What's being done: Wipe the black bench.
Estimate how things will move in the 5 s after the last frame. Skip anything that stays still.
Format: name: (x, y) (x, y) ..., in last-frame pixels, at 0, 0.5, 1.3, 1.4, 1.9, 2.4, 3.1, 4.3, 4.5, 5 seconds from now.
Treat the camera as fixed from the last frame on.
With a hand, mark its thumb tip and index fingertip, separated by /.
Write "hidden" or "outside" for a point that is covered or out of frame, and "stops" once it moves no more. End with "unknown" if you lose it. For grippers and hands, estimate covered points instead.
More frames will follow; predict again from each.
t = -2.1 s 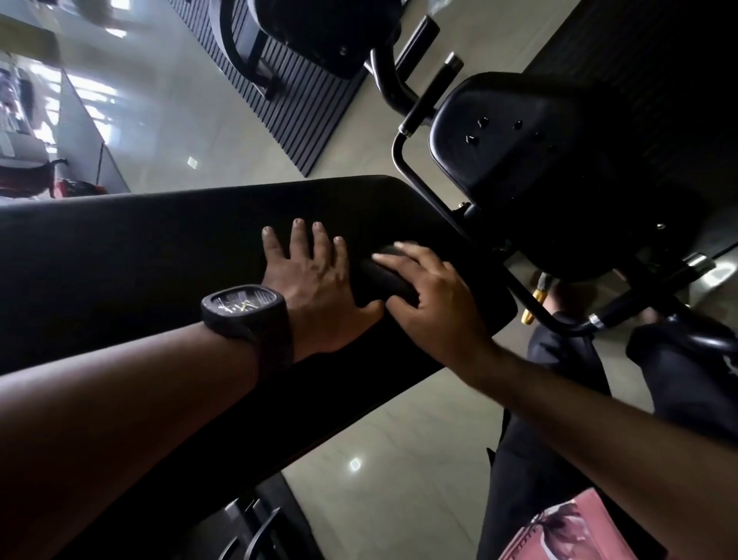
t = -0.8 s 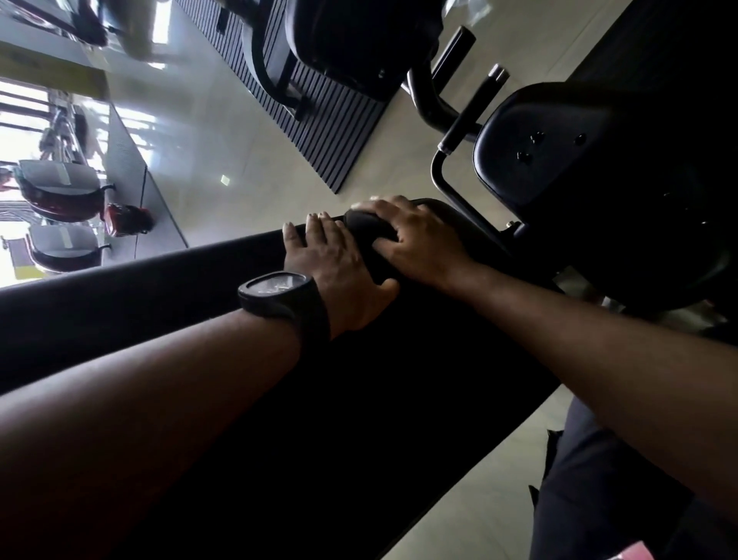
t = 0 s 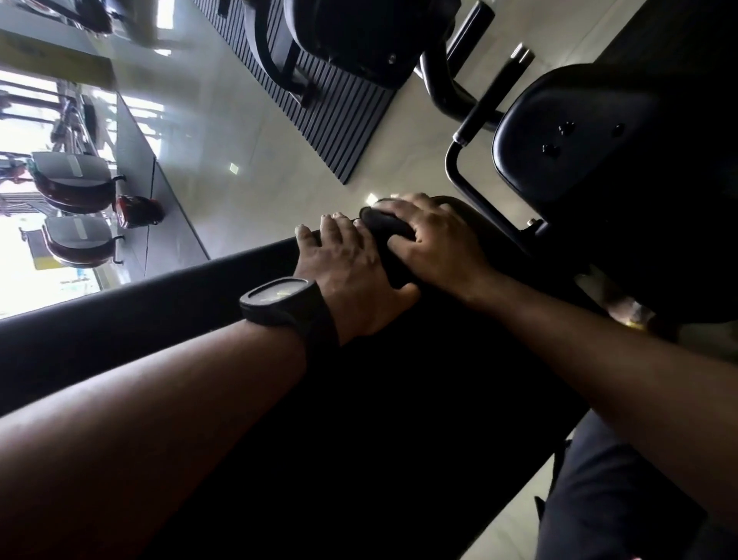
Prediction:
dark cleaning cloth: (390, 226) (404, 210) (408, 211) (415, 199) (437, 193) (467, 227) (444, 251) (477, 289) (516, 282) (526, 298)
left hand: (413, 280)/(357, 215) (429, 276)/(371, 213) (437, 267)/(384, 207) (440, 268)/(389, 208) (445, 264)/(394, 204) (448, 284)/(407, 212) (456, 316)/(400, 227) (481, 330)/(429, 243) (484, 336)/(431, 244) (499, 347)/(444, 251)
right hand: (390, 239)/(373, 203) (405, 222)/(393, 192) (409, 218)/(394, 195) (414, 209)/(405, 186) (434, 205)/(431, 183) (454, 241)/(463, 215) (448, 279)/(434, 231) (481, 316)/(453, 269) (515, 298)/(503, 259) (524, 317)/(510, 276)

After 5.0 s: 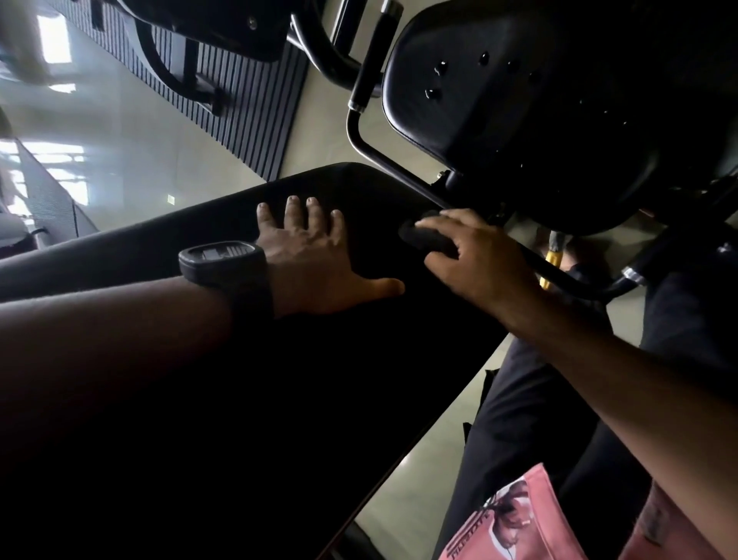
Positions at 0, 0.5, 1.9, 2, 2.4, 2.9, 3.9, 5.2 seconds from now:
dark cleaning cloth: (429, 237) (441, 250) (469, 248) (448, 238) (466, 248) (445, 241) (386, 206) (383, 187)
left hand: (400, 285)/(339, 207) (411, 290)/(360, 214) (422, 287)/(375, 213) (424, 288)/(375, 214) (427, 287)/(376, 213) (426, 284)/(375, 213) (416, 261)/(342, 195) (407, 256)/(339, 190)
right hand: (427, 254)/(413, 220) (440, 267)/(424, 232) (464, 262)/(456, 229) (455, 254)/(436, 219) (462, 262)/(453, 230) (445, 259)/(431, 221) (390, 226)/(371, 192) (390, 206)/(370, 178)

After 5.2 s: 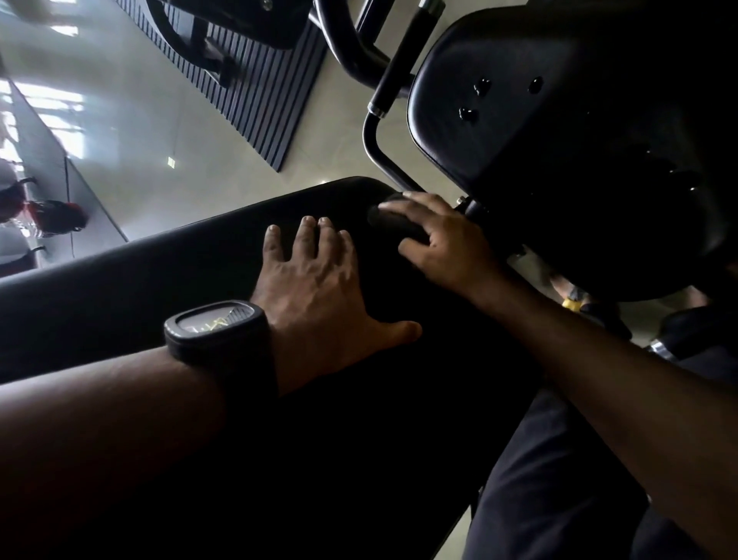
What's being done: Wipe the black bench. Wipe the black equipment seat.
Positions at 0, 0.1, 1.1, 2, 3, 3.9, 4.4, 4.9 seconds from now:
dark cleaning cloth: (398, 219) (420, 206) (386, 200) (369, 176) (377, 173) (471, 257) (478, 164) (526, 89)
left hand: (421, 325)/(347, 222) (419, 325)/(346, 222) (391, 292)/(308, 195) (385, 281)/(302, 190) (394, 266)/(337, 188) (415, 261)/(375, 189) (455, 225)/(410, 131) (466, 185)/(430, 64)
right hand: (404, 244)/(385, 205) (416, 222)/(409, 191) (386, 220)/(374, 183) (367, 191)/(359, 163) (377, 186)/(372, 162) (467, 268)/(474, 234) (459, 221)/(457, 162) (505, 137)/(504, 83)

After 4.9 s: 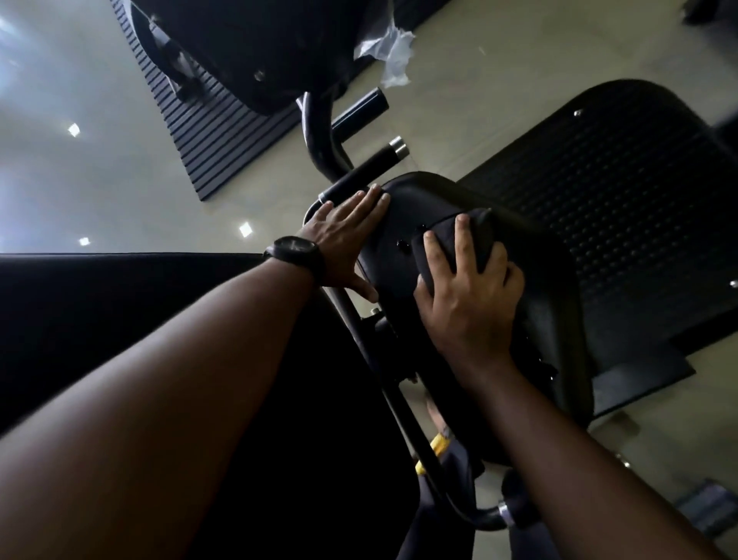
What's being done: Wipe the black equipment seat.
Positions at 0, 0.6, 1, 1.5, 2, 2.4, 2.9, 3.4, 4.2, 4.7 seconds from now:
dark cleaning cloth: (454, 249) (441, 239) (400, 245) (395, 229) (451, 208) (456, 184) (466, 199) (457, 197) (426, 186) (428, 196)
left hand: (385, 304)/(385, 191) (376, 288)/(391, 174) (373, 282)/(393, 173) (376, 279)/(394, 171) (370, 281)/(395, 172) (370, 284)/(395, 174) (387, 298)/(396, 177) stops
right hand: (428, 279)/(439, 237) (426, 280)/(425, 234) (391, 291)/(380, 256) (380, 276)/(373, 244) (442, 250)/(437, 205) (452, 224)/(444, 181) (455, 243)/(450, 198) (450, 237)/(441, 195) (415, 222)/(410, 185) (412, 228)/(409, 193)

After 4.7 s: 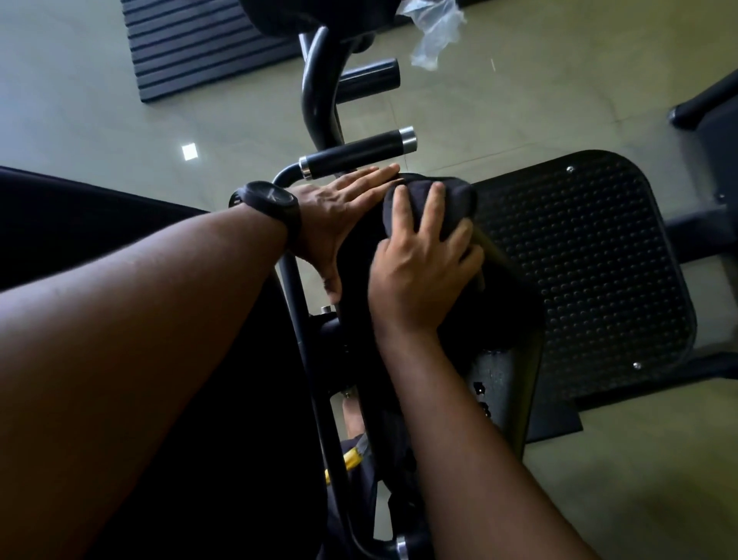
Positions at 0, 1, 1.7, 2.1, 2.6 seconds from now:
dark cleaning cloth: (429, 210) (474, 226) (417, 225) (473, 212) (476, 216)
right hand: (401, 240)/(409, 198) (441, 254)/(454, 208) (381, 270)/(387, 224) (430, 238)/(451, 194) (434, 244)/(455, 198)

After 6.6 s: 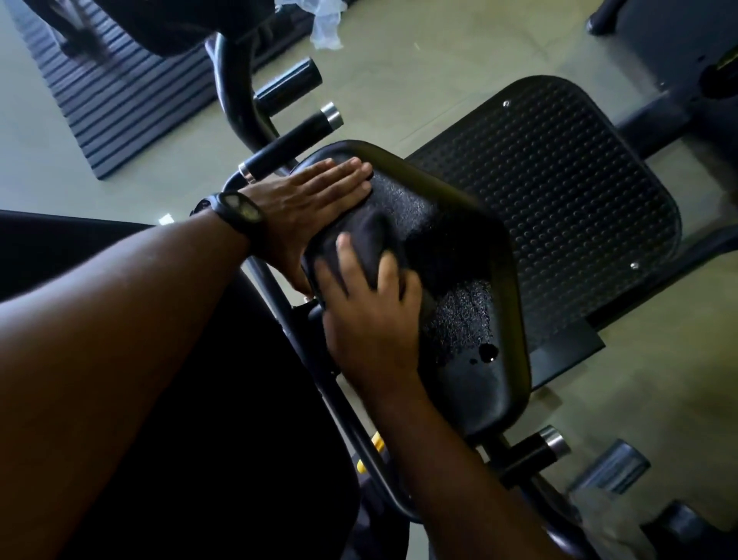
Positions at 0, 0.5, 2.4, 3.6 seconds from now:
dark cleaning cloth: (363, 254) (399, 223) (385, 221) (424, 212)
left hand: (324, 301)/(365, 198) (320, 298)/(367, 176) (324, 289)/(358, 161) (344, 269)/(365, 174)
right hand: (337, 303)/(334, 257) (364, 271)/(365, 227) (370, 259)/(362, 221) (401, 260)/(399, 211)

